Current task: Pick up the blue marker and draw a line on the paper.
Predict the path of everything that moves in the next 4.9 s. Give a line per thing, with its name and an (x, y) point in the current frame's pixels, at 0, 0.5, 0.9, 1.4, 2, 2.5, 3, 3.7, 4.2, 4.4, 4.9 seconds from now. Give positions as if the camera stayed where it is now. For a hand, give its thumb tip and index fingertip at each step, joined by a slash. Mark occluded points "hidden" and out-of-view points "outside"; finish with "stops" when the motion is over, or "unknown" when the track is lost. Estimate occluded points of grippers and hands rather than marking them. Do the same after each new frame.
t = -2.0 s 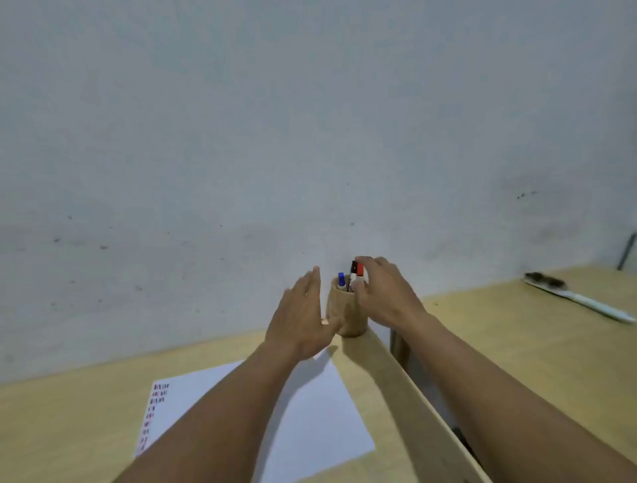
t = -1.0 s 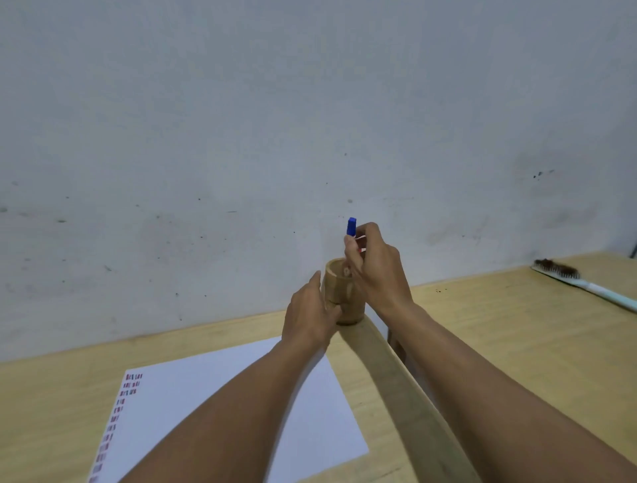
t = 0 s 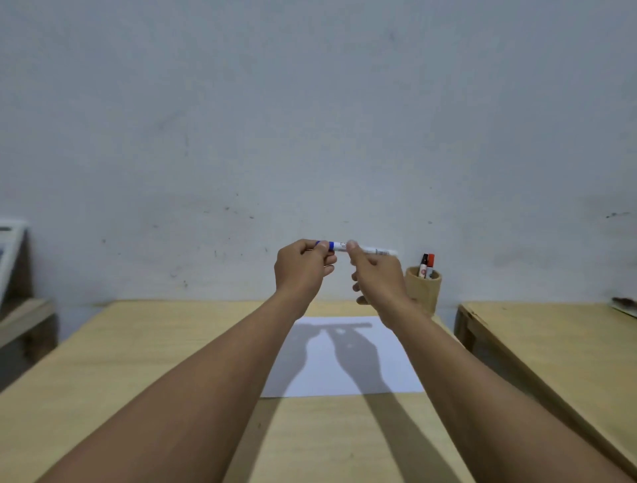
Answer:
blue marker: (362, 249) (333, 268) (316, 286) (301, 296) (295, 307) (302, 303) (304, 286) (326, 270) (331, 268) (340, 259) (426, 263)
blue marker cap: (326, 246) (286, 276) (252, 319) (253, 326) (253, 326) (253, 326) (252, 313) (291, 274) (304, 264) (322, 250) (422, 238)
left hand: (321, 246)/(330, 249) (279, 272)/(282, 280) (251, 327)/(249, 331) (234, 336)/(230, 319) (237, 336)/(235, 316) (235, 332)/(230, 315) (252, 315)/(256, 315) (287, 270)/(292, 271) (297, 259)/(305, 258) (314, 242)/(327, 252) (388, 248)/(392, 252)
right hand: (352, 239)/(349, 270) (310, 265)/(306, 271) (294, 292)/(291, 296) (279, 310)/(282, 314) (278, 319)/(285, 331) (281, 313)/(285, 324) (289, 291)/(286, 296) (308, 267)/(308, 273) (325, 263)/(363, 255) (338, 264)/(337, 271) (417, 268)/(425, 270)

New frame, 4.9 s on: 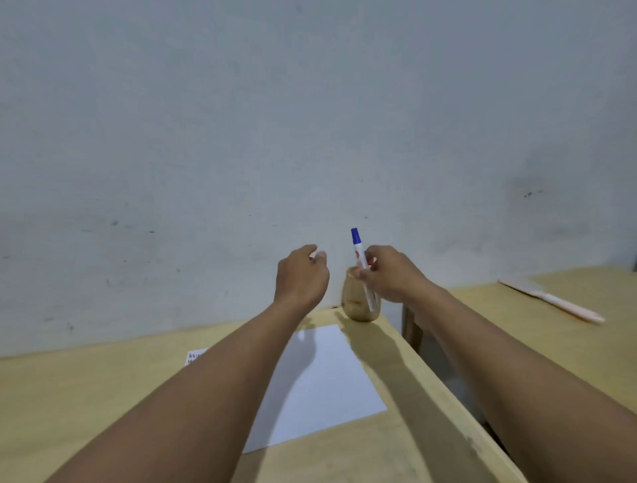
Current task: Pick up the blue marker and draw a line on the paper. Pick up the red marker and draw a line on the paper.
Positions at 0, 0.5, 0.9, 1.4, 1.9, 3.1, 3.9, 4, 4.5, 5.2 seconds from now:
blue marker cap: (355, 236) (370, 237) (349, 259) stops
red marker: (368, 268) (368, 268) (368, 268) (360, 268) (363, 230) (255, 272) (230, 321) (226, 325) (222, 332) (219, 333)
red marker cap: (368, 257) (368, 257) (368, 257) (358, 258) (352, 211) (202, 278) (172, 359) (168, 368) stops
left hand: (319, 252)/(325, 256) (373, 302)/(356, 283) (370, 300)/(352, 283) (368, 301)/(354, 286) (338, 301)/(321, 269) (191, 270)/(202, 284) (160, 356)/(156, 344) (141, 362)/(143, 354) (145, 381)/(145, 357) (143, 382)/(145, 358)
right hand: (354, 269)/(362, 271) (361, 253)/(367, 262) (372, 268)/(370, 267) (357, 269)/(370, 280) (359, 227)/(364, 225) (226, 274)/(220, 280) (204, 342)/(209, 346) (198, 345)/(207, 351) (196, 350)/(207, 357) (196, 357)/(206, 366)

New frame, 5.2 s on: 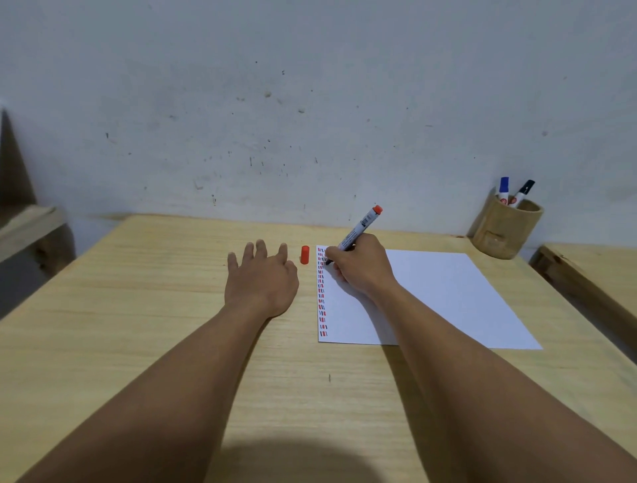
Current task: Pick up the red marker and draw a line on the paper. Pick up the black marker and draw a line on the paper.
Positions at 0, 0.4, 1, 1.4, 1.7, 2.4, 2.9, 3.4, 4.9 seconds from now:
red marker: (355, 233) (371, 219) (420, 196) (449, 185) (457, 192) (503, 183) (557, 164) (511, 196) (511, 196)
red marker cap: (305, 254) (305, 249) (354, 204) (392, 191) (406, 190) (499, 157) (579, 134) (510, 185) (510, 185)
black marker: (520, 196) (520, 196) (520, 196) (520, 196) (520, 196) (520, 196) (523, 195) (526, 193) (523, 143)
black marker cap: (527, 186) (527, 186) (527, 186) (527, 186) (527, 186) (527, 186) (531, 185) (535, 183) (514, 117)
left hand: (286, 261)/(281, 241) (313, 250)/(308, 229) (349, 193)/(354, 197) (388, 179)/(393, 186) (403, 179)/(410, 186) (517, 125)/(509, 144) (521, 223)/(476, 192) (527, 241)/(507, 221) (484, 152)/(474, 143)
right hand: (331, 251)/(341, 261) (339, 226)/(346, 231) (396, 192)/(391, 200) (421, 177)/(417, 188) (428, 179)/(430, 189) (501, 190)/(500, 208) (561, 157)/(563, 150) (521, 196)/(518, 201) (519, 141)/(513, 144)

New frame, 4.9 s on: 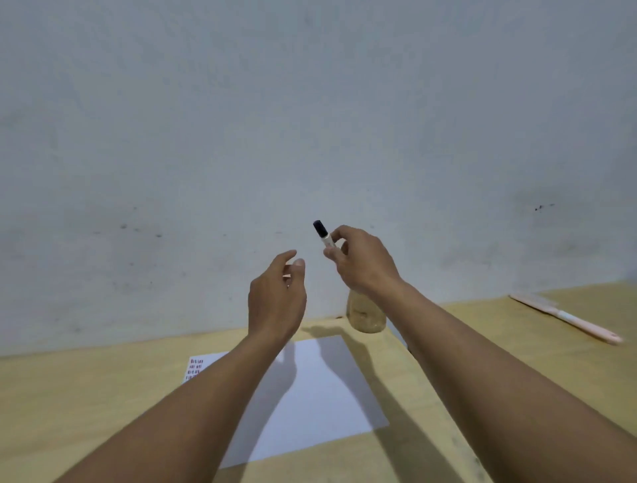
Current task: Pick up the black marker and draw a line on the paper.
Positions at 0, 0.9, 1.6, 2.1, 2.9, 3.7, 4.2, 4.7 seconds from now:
black marker: (331, 246) (263, 290) (240, 310) (223, 336) (218, 346) (229, 330) (238, 319) (257, 307)
black marker cap: (320, 228) (229, 288) (174, 343) (166, 366) (171, 372) (168, 369) (186, 333) (215, 314)
left hand: (296, 259)/(296, 250) (218, 283)/(226, 289) (162, 336)/(170, 328) (164, 372)/(171, 369) (159, 386)/(156, 362) (171, 365)/(175, 341) (178, 323)/(183, 329) (205, 308)/(212, 310)
right hand: (328, 245)/(327, 246) (234, 281)/(232, 293) (217, 319)/(217, 322) (205, 345)/(208, 359) (204, 358)/(211, 373) (205, 332)/(213, 344) (224, 314)/(223, 324) (239, 300)/(237, 311)

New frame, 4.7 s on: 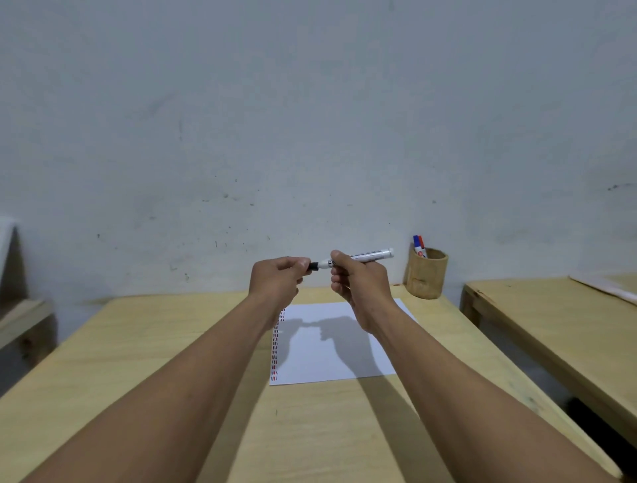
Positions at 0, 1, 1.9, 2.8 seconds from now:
black marker: (351, 260) (359, 254) (430, 232) (435, 246)
black marker cap: (313, 266) (343, 241) (435, 208) (436, 231)
left hand: (305, 260)/(310, 262) (338, 225)/(345, 235) (398, 256)/(392, 247) (434, 278)/(417, 263)
right hand: (332, 255)/(330, 264) (358, 257)/(356, 273) (430, 228)/(429, 229) (435, 243)/(437, 254)

